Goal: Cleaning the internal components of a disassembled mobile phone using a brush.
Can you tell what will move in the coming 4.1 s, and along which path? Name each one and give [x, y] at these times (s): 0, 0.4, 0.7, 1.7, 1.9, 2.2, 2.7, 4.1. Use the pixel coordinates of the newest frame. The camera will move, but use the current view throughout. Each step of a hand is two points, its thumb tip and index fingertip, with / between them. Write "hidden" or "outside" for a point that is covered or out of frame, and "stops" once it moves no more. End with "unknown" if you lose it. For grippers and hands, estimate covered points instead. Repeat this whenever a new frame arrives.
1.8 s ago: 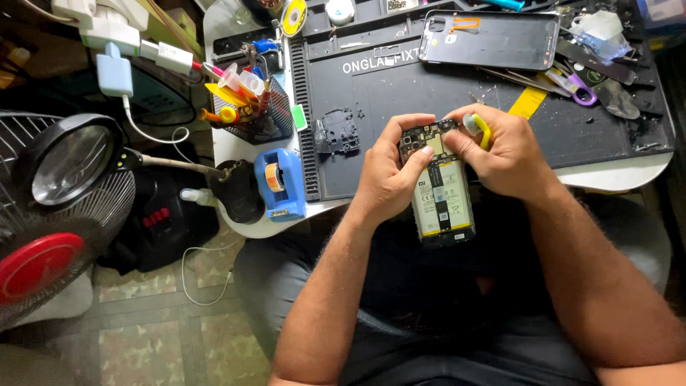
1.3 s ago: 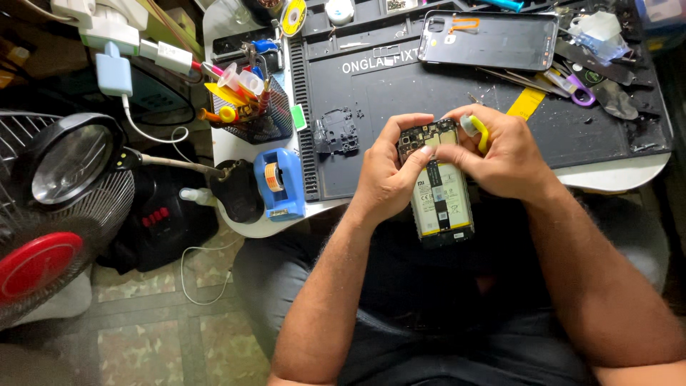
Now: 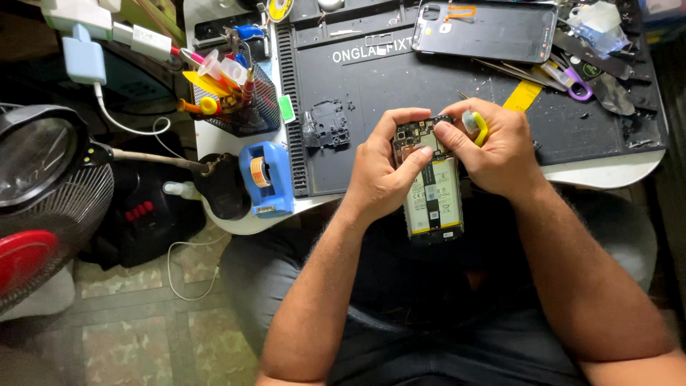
right hand: [441, 124]/[441, 122] [439, 124]/[441, 122] [440, 129]/[442, 120] [450, 117]/[440, 124] [442, 128]/[443, 122] [450, 117]/[443, 122] [441, 126]/[439, 119] [427, 126]/[433, 127]

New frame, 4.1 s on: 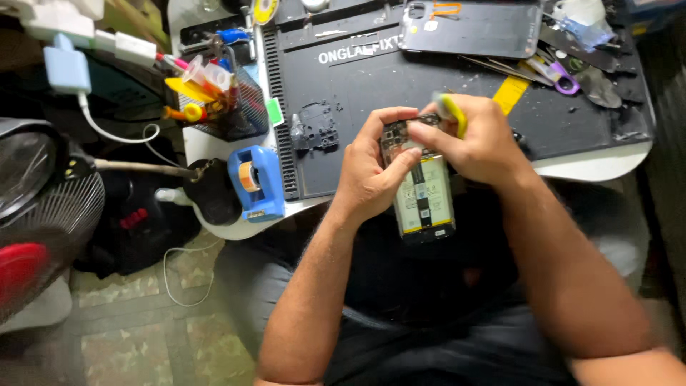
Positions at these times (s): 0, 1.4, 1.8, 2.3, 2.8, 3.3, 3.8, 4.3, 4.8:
opened smartphone with exposed battery: [419, 179] [419, 176] [419, 179] [406, 169] [407, 173] [410, 169] stops
yellow toothbrush: [459, 118] [454, 113] [454, 116] [434, 111] [449, 125] [454, 115] stops
left hand: [416, 151]/[412, 112] [419, 144]/[407, 108] [418, 149]/[406, 112] [402, 138]/[394, 98] [402, 151]/[390, 102] [414, 169]/[396, 89] [408, 166]/[395, 96] [409, 162]/[393, 90] [408, 160]/[392, 90]
right hand: [413, 127]/[420, 128] [418, 128]/[417, 118] [420, 128]/[419, 123] [406, 120]/[400, 107] [418, 130]/[418, 122] [415, 135]/[422, 123] [428, 114]/[419, 116] [411, 147]/[413, 110] [409, 139]/[409, 102]

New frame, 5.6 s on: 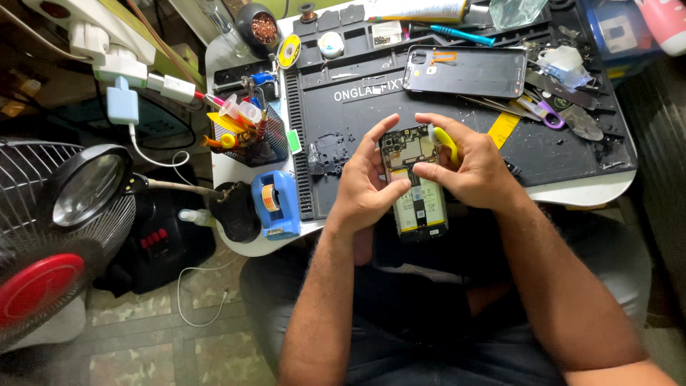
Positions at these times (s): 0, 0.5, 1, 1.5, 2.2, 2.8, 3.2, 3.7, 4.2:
opened smartphone with exposed battery: [415, 183] [415, 181] [412, 180] [412, 180] [398, 154] [400, 131] stops
left hand: [410, 179]/[393, 115] [405, 167]/[392, 115] [403, 165]/[389, 112] [404, 176]/[391, 111] [388, 155]/[348, 107] [422, 177]/[398, 125] [410, 167]/[391, 128] stops
right hand: [415, 169]/[413, 118] [413, 172]/[414, 113] [411, 189]/[412, 117] [408, 196]/[409, 112] [417, 179]/[414, 116] [416, 180]/[423, 105] [420, 173]/[418, 106] stops

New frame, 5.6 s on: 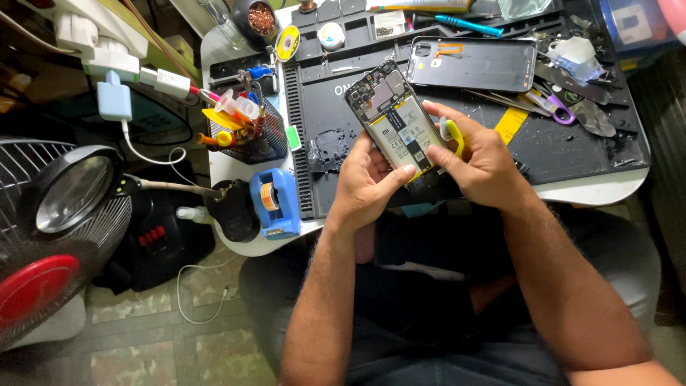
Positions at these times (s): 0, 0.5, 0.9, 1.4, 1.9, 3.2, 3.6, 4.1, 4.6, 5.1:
right hand: [431, 149]/[426, 104] [423, 160]/[423, 105] [419, 168]/[422, 104] [427, 157]/[427, 102] [424, 161]/[425, 102] stops

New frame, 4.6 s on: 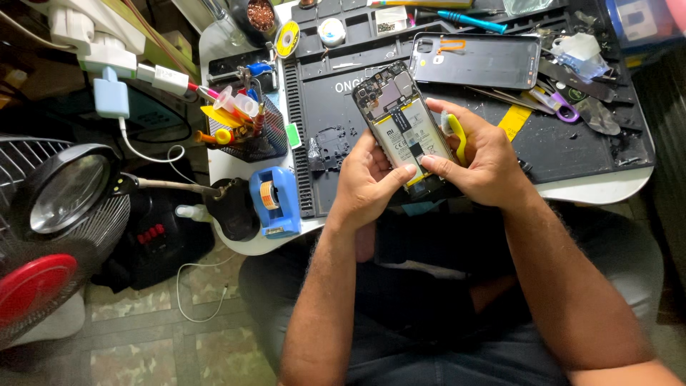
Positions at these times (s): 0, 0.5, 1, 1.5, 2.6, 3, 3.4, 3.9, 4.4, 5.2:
right hand: [424, 161]/[426, 100] [422, 161]/[424, 100] [423, 159]/[425, 99] [422, 159]/[421, 100] [424, 162]/[425, 98] [441, 141]/[431, 96] [440, 142]/[431, 99] [426, 164]/[427, 101] stops

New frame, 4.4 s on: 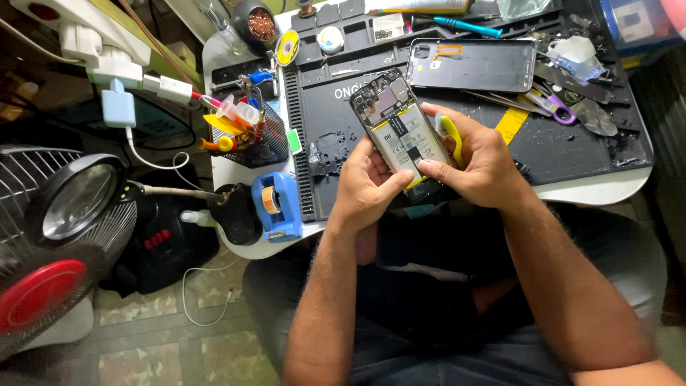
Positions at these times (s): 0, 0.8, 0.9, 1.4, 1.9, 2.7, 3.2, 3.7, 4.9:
opened smartphone with exposed battery: [401, 135] [401, 135] [401, 135] [396, 135] [379, 137] [396, 147] [398, 147] [383, 139] [375, 134]
yellow toothbrush: [454, 137] [455, 136] [455, 136] [450, 140] [440, 140] [454, 145] [450, 149] [462, 133] [437, 186]
left hand: [414, 171]/[399, 132] [415, 171]/[400, 132] [414, 171]/[399, 131] [406, 167]/[394, 127] [375, 162]/[362, 114] [398, 177]/[374, 106] [402, 181]/[381, 108] [396, 166]/[361, 109] [354, 128]/[390, 110]
right hand: [422, 166]/[420, 105] [422, 163]/[421, 107] [420, 164]/[419, 106] [420, 170]/[415, 107] [440, 138]/[421, 123] [431, 149]/[430, 146] [433, 153]/[431, 155] [454, 135]/[457, 124] [424, 184]/[420, 184]

